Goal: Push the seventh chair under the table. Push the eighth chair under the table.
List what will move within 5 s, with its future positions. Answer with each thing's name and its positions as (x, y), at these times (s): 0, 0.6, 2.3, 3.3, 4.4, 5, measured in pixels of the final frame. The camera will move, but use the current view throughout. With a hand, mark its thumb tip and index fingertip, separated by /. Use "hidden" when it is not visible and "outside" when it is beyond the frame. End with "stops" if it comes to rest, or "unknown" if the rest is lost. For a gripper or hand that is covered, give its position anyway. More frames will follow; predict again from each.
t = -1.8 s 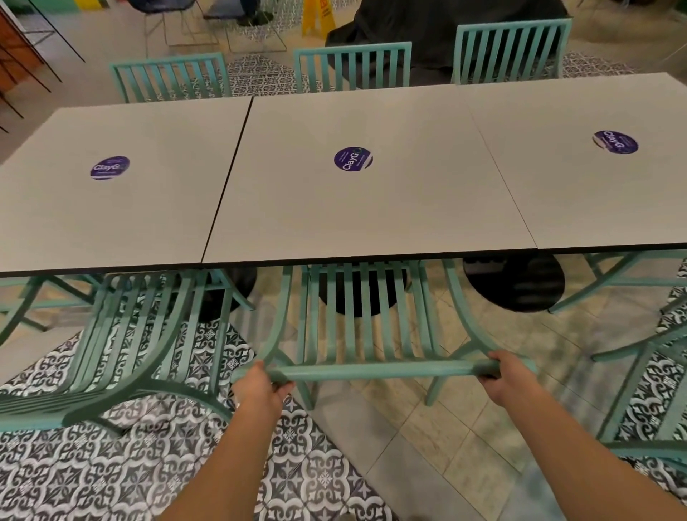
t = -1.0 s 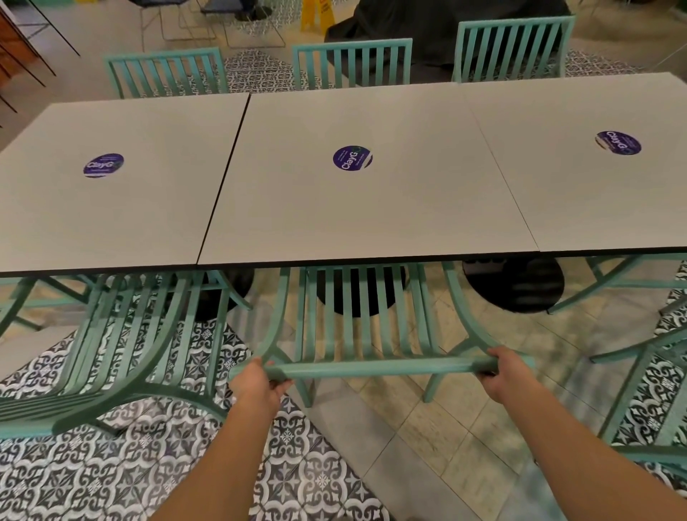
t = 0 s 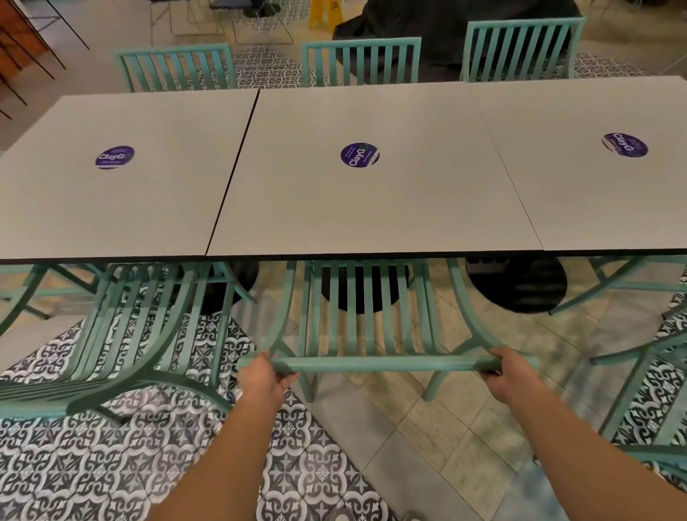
mint green slatted armchair: (372, 329) (373, 326) (448, 335) stops
mint green slatted armchair: (657, 395) (657, 395) outside outside (624, 398) (591, 366)
left hand: (271, 353)/(273, 355) (273, 348)/(277, 351) outside outside (616, 459)/(614, 460) (593, 425)/(579, 422)
right hand: (487, 348)/(492, 355) (489, 340)/(490, 347) outside outside outside outside

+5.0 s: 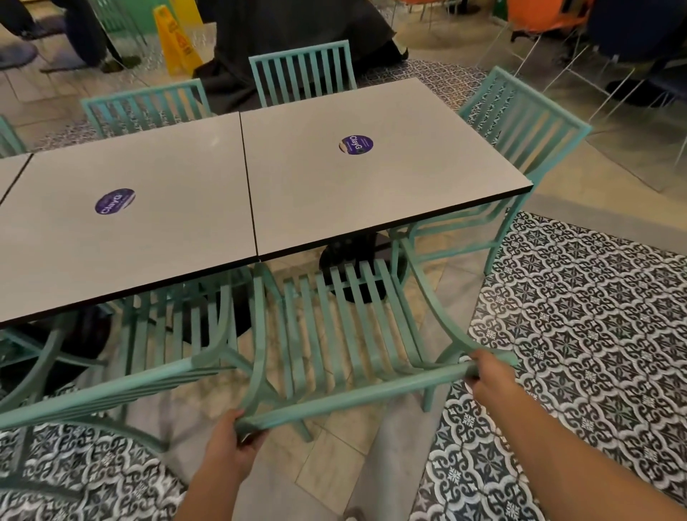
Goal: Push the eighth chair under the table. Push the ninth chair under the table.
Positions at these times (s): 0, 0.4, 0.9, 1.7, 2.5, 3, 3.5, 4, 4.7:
mint green slatted armchair: (346, 344) (347, 346) (345, 341) (346, 341) (507, 185) stops
left hand: (244, 409)/(246, 409) (244, 405)/(245, 408) (247, 407)/(249, 409) (247, 407)/(249, 411) (206, 433)/(233, 441) (212, 407)/(211, 404) (375, 352)/(368, 326) (562, 277)/(543, 263) (648, 142)/(631, 137)
right hand: (466, 355)/(474, 356) (465, 356)/(471, 362) (467, 354)/(474, 359) (468, 351)/(470, 356) (516, 380)/(502, 385) (512, 368)/(509, 379) (520, 367)/(536, 337) outside outside

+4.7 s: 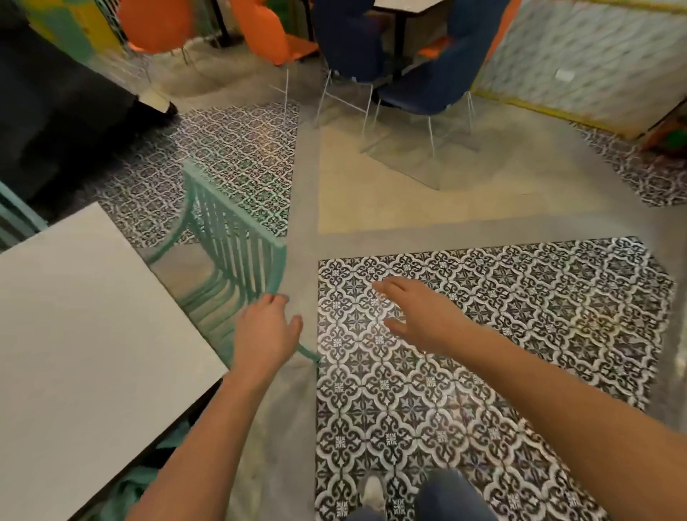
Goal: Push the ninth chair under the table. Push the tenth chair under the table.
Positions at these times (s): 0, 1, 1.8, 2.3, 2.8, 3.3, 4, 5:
mint green slatted armchair: (228, 269) (222, 256) (218, 258) (216, 258) (223, 251) (251, 230) (266, 219) (217, 384)
left hand: (296, 314)/(285, 300) (251, 206)/(235, 212) (243, 205)/(240, 221) (242, 212)/(243, 225) (252, 206)/(253, 218) (284, 181)/(284, 195) (300, 174)/(300, 186) (363, 199)/(368, 214)
right hand: (382, 317)/(372, 274) (276, 168)/(254, 162) (221, 192)/(210, 205) (225, 195)/(217, 194) (235, 188)/(226, 188) (267, 165)/(258, 168) (283, 147)/(267, 163) (321, 199)/(308, 218)

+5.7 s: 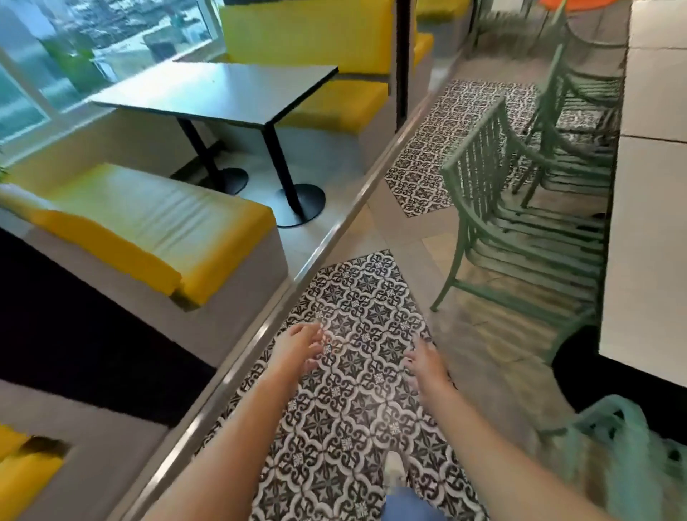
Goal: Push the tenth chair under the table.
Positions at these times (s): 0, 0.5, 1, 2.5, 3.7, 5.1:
mint green slatted armchair: (515, 231) (515, 231) (515, 231) (503, 198) (526, 242) (531, 240)
left hand: (318, 324)/(323, 327) (331, 171)/(334, 178) (392, 99)/(393, 102) (502, 115)/(498, 125) (526, 149)/(517, 160) (529, 133)/(521, 145)
right hand: (412, 335)/(408, 343) (399, 187)/(393, 203) (434, 128)/(422, 148) (458, 169)/(456, 166) (486, 221)/(482, 220) (492, 224)/(480, 244)

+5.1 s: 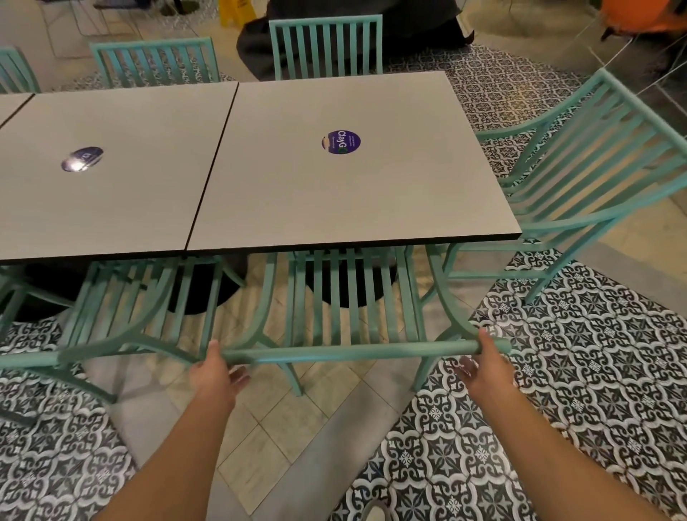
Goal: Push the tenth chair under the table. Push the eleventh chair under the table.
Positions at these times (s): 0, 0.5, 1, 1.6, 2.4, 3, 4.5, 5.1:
mint green slatted armchair: (354, 317) (586, 165) stops
mint green slatted armchair: (580, 183) (580, 183) (580, 183) (580, 183) (568, 170) (550, 173) (556, 163) (561, 163)
left hand: (220, 343)/(223, 356) (259, 309)/(253, 311) (524, 289)/(518, 272) outside outside/(665, 117) (658, 113)/(623, 126) (679, 112)/(649, 147) outside/(653, 143)
right hand: (476, 329)/(478, 343) (488, 336)/(510, 340) (679, 347)/outside outside outside (647, 102)/(617, 97) (642, 64)/(602, 85) (647, 63)/(606, 87)

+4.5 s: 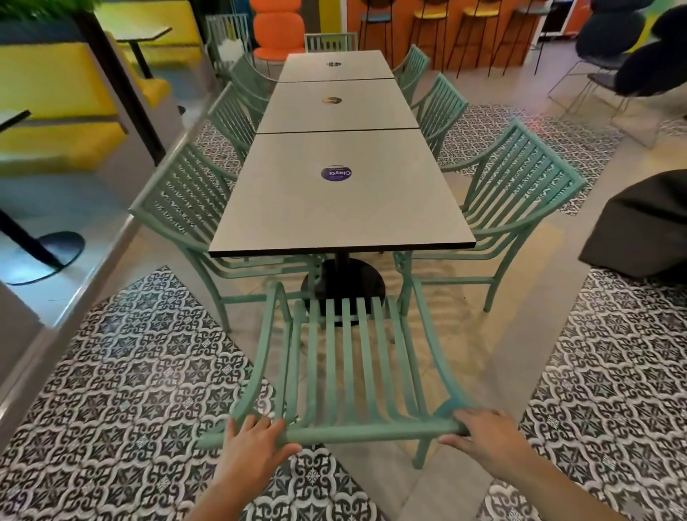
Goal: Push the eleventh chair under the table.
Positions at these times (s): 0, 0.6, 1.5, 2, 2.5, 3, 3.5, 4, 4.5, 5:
left hand: (299, 440)/(287, 428) (297, 450)/(285, 426) (289, 439)/(278, 430) (234, 436)/(239, 442) (242, 437)/(242, 444) (240, 435)/(237, 442) (234, 436)/(235, 442) (234, 437)/(240, 443) (232, 440)/(235, 449) (232, 442)/(236, 450)
right hand: (442, 435)/(445, 414) (442, 441)/(444, 422) (436, 445)/(444, 431) (464, 415)/(466, 422) (463, 416)/(471, 419) (465, 417)/(475, 420) (463, 419)/(472, 422) (461, 424)/(470, 428) stops

